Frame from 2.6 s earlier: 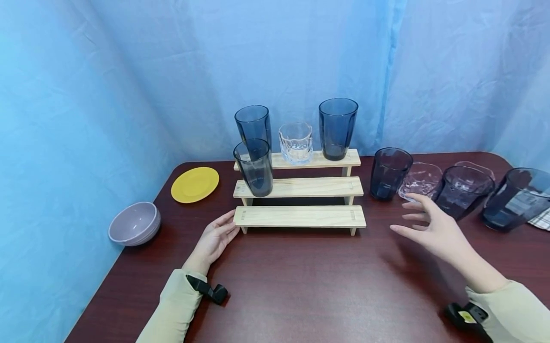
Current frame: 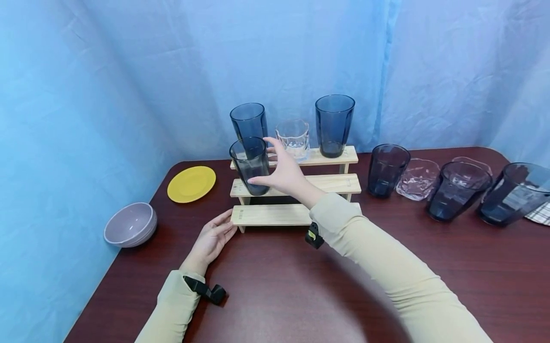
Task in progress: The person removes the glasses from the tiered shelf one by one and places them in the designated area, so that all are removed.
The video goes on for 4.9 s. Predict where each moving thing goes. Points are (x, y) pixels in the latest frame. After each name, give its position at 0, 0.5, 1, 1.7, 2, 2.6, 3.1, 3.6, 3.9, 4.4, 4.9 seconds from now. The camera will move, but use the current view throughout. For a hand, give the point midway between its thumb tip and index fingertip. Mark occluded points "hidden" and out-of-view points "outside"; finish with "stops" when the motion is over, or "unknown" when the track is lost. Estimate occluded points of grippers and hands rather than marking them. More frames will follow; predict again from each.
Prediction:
tall smoky blue glass: (252, 167) (251, 166) (252, 169) (258, 176) (261, 181) (284, 195) (309, 203) (339, 205) (359, 205) (386, 202) (398, 205)
right hand: (262, 158) (259, 158) (259, 160) (266, 170) (270, 175) (291, 189) (317, 197) (347, 199) (368, 199) (395, 194) (407, 193)

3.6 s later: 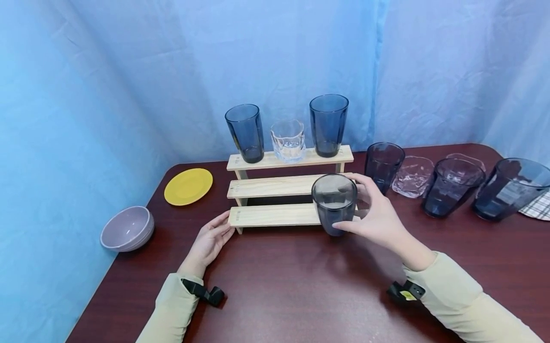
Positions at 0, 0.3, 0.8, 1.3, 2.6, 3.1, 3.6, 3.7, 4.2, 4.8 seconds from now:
tall smoky blue glass: (335, 204) (354, 204) (382, 200) (393, 203) (399, 197) (400, 194) (400, 192) (400, 192) (400, 190) (402, 187)
right hand: (343, 198) (363, 197) (390, 192) (402, 191) (411, 188) (411, 186) (410, 184) (410, 183) (411, 182) (418, 182)

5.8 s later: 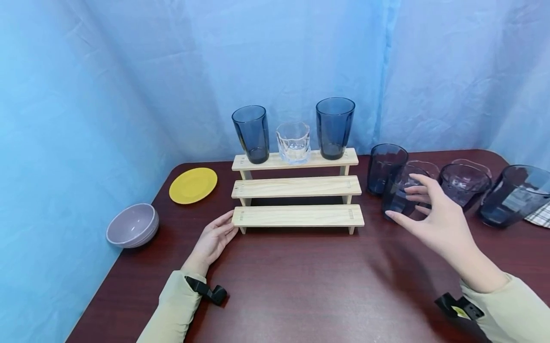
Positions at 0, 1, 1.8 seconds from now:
right hand: (402, 192) (359, 138) (344, 120)

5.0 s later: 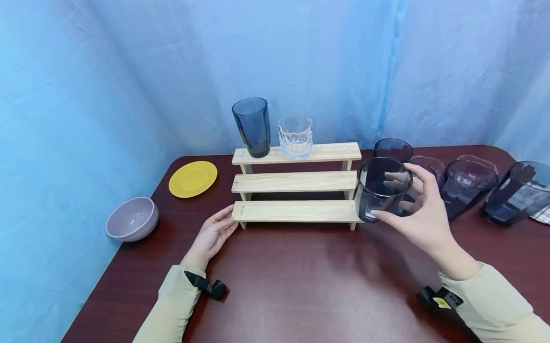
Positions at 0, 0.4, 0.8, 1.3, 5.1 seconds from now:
large dark blue glass: (382, 190) (400, 198) (429, 209) (472, 220) hidden
right hand: (393, 189) (415, 200) (446, 211) (482, 217) unknown

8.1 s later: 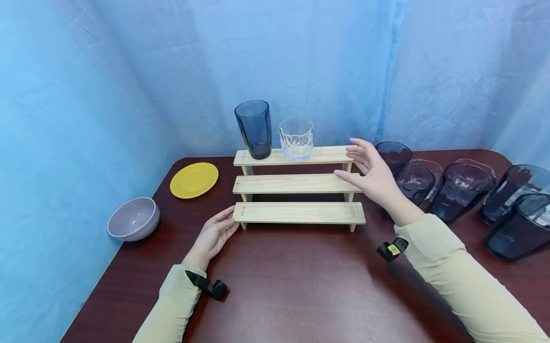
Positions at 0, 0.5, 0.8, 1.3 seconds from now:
right hand: (346, 155) (336, 149) (332, 143) (323, 136)

